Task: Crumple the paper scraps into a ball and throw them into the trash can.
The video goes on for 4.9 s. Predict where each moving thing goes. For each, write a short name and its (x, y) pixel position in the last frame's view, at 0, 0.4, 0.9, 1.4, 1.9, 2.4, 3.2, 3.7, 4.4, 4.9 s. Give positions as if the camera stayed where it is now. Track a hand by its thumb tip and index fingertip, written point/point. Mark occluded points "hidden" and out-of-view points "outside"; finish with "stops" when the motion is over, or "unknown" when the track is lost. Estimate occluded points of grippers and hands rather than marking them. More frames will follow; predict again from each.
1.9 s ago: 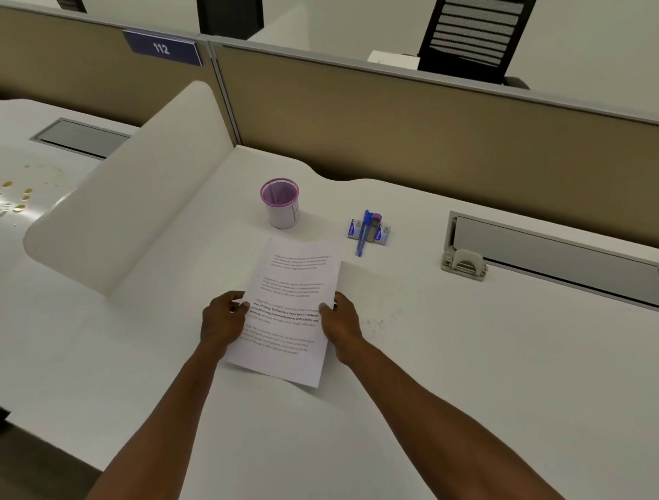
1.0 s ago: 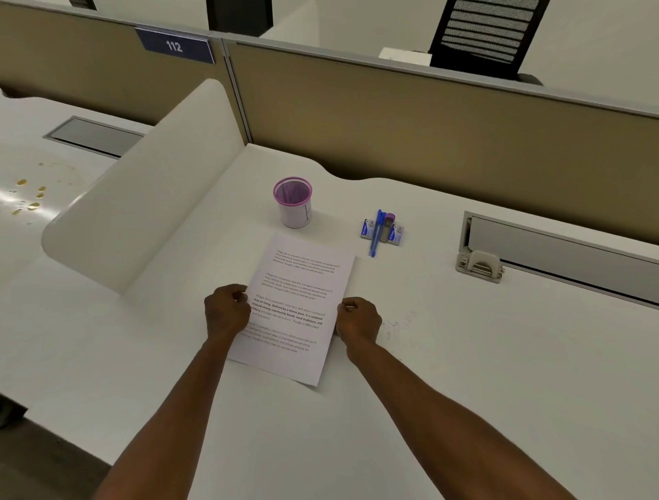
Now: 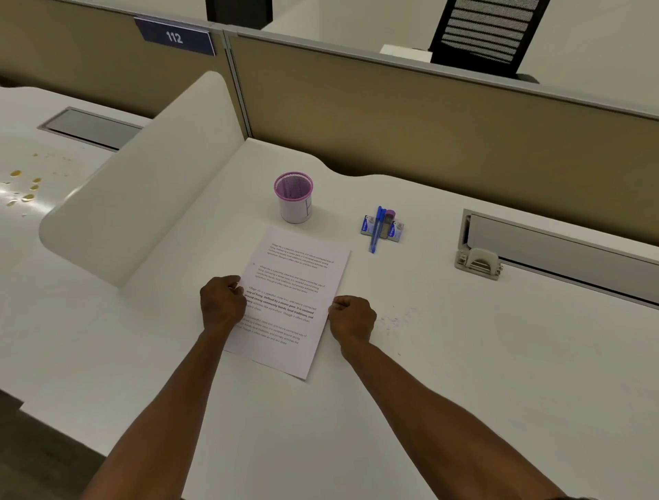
tiny white paper scraps: (394, 323) (394, 323) (394, 323) (401, 323) (401, 323) (397, 321) (399, 321) (395, 309) (300, 157) (291, 168)
left hand: (238, 290)/(236, 280) (248, 288)/(236, 275) (374, 344)/(371, 322) (383, 339)/(380, 316) (383, 328)/(386, 311) (383, 323)/(380, 316) (386, 319)/(387, 324) (377, 322)/(385, 319) (299, 170)/(300, 169) (292, 179)/(288, 179)
right hand: (337, 309)/(332, 304) (349, 307)/(347, 299) (435, 322)/(431, 305) (410, 317)/(409, 307) (403, 332)/(407, 311) (400, 326)/(395, 320) (399, 324)/(393, 328) (397, 315)/(394, 318) (309, 173)/(307, 175) (298, 181)/(297, 180)

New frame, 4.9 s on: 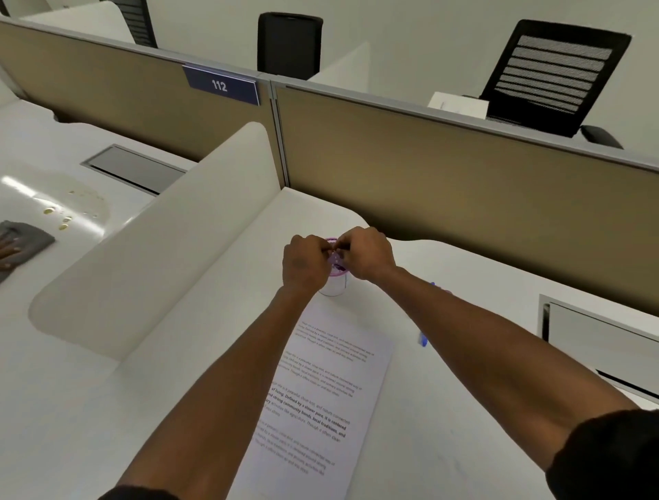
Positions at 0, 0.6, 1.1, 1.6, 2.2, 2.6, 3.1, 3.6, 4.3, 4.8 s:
left hand: (332, 249)/(327, 247) (330, 251)/(329, 248) (326, 249)/(326, 246) (424, 378)/(431, 371) outside/(442, 459) outside/(438, 464) outside/(455, 468) outside/(444, 469) outside outside/(445, 491)
right hand: (339, 252)/(337, 249) (338, 256)/(338, 250) (337, 250)/(337, 248) (466, 376)/(455, 366) outside/(453, 471) outside/(468, 488) outside/(501, 457) outside outside/(493, 473) outside/(472, 490)

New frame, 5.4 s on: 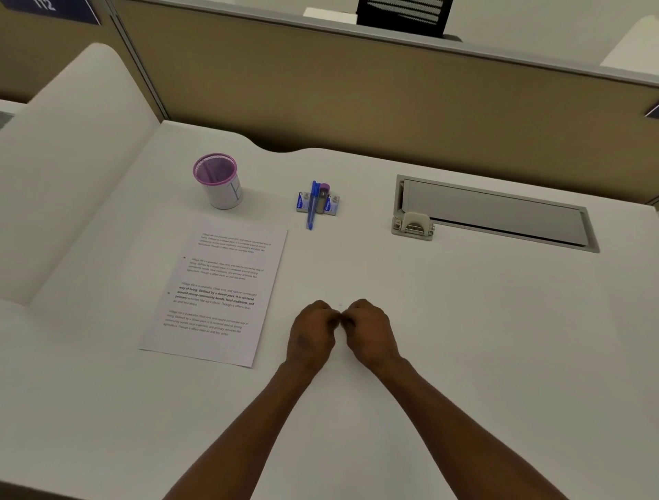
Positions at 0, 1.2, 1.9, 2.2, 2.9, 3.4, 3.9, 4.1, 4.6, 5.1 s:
left hand: (332, 318)/(339, 317) (330, 319)/(333, 323) (326, 270)/(329, 271) (289, 203)/(291, 204) (200, 151)/(200, 152) (206, 165)/(203, 165) (201, 165)/(206, 162) (197, 158)/(200, 157) (304, 266)/(308, 268) (336, 359)/(319, 328)
right hand: (348, 318)/(343, 322) (339, 317)/(341, 317) (335, 270)/(332, 274) (298, 206)/(293, 213) (211, 152)/(210, 155) (219, 164)/(219, 161) (224, 162)/(216, 157) (230, 158)/(221, 157) (333, 277)/(330, 279) (346, 362)/(375, 330)

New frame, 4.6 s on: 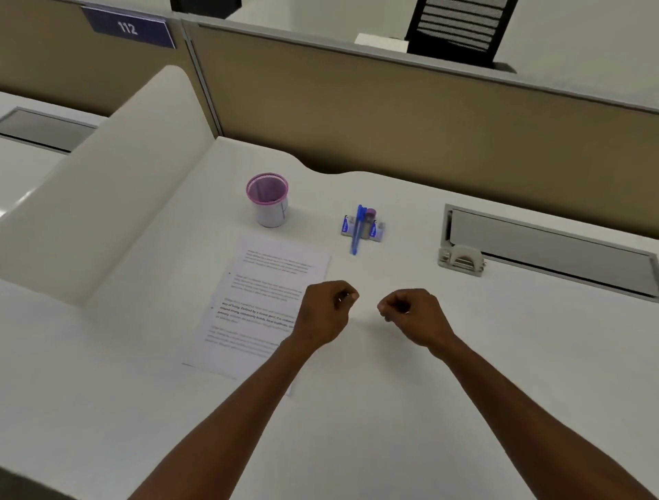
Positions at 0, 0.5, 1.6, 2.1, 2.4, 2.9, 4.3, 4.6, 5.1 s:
left hand: (352, 296)/(356, 299) (378, 398)/(362, 362) (367, 377)/(357, 341) (366, 382)/(360, 346) (369, 389)/(368, 354) (358, 388)/(356, 357) (371, 358)/(373, 359) (366, 356)/(371, 358) (351, 344)/(362, 343)
right hand: (381, 310)/(378, 311) (389, 403)/(422, 370) (426, 366)/(422, 340) (388, 365)/(389, 334) (395, 381)/(387, 349) (402, 380)/(392, 350) (378, 364)/(381, 364) (382, 358)/(381, 358) (397, 338)/(394, 346)

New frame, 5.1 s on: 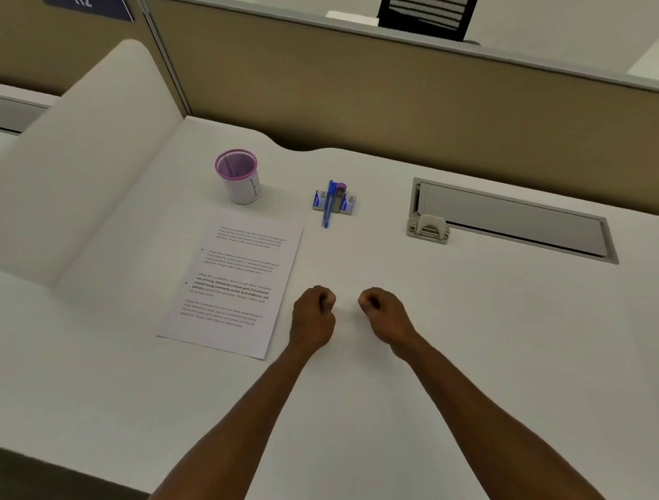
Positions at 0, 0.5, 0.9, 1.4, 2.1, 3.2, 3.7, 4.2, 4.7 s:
left hand: (321, 309)/(331, 307) (267, 187)/(272, 192) (221, 147)/(223, 151) (229, 162)/(227, 161) (233, 159)/(229, 156) (329, 317)/(327, 293) (335, 332)/(328, 307) (334, 336)/(333, 313) (337, 337)/(339, 321)
right hand: (364, 301)/(361, 307) (298, 193)/(294, 195) (250, 152)/(247, 158) (237, 160)/(244, 157) (236, 158)/(242, 159) (349, 355)/(372, 281) (347, 319)/(344, 283) (361, 337)/(350, 312) (357, 337)/(351, 318)

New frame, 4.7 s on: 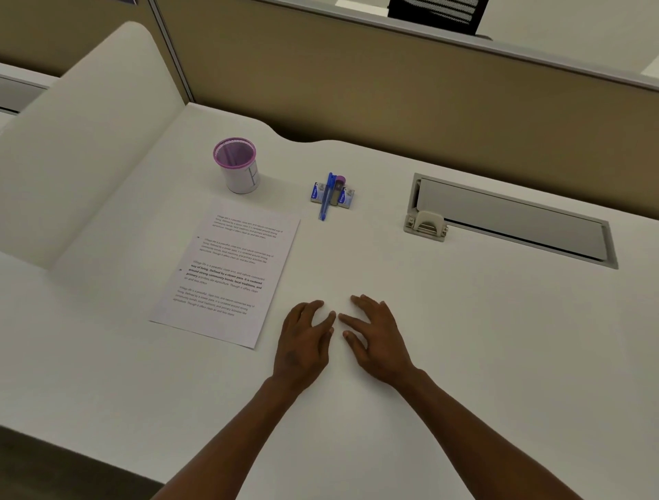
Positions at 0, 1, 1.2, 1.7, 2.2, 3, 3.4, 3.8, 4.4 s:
left hand: (327, 330)/(330, 314) (336, 309)/(338, 314) (323, 316)/(331, 317) (303, 318)/(315, 313) (265, 236)/(275, 240) (222, 147)/(224, 145) (231, 145)/(232, 154) (235, 148)/(232, 148) (233, 138)/(234, 129)
right hand: (347, 330)/(343, 311) (343, 318)/(344, 316) (342, 317)/(342, 317) (365, 308)/(359, 313) (318, 236)/(315, 233) (237, 142)/(239, 140) (243, 144)/(239, 143) (247, 145)/(243, 144) (264, 180)/(276, 165)

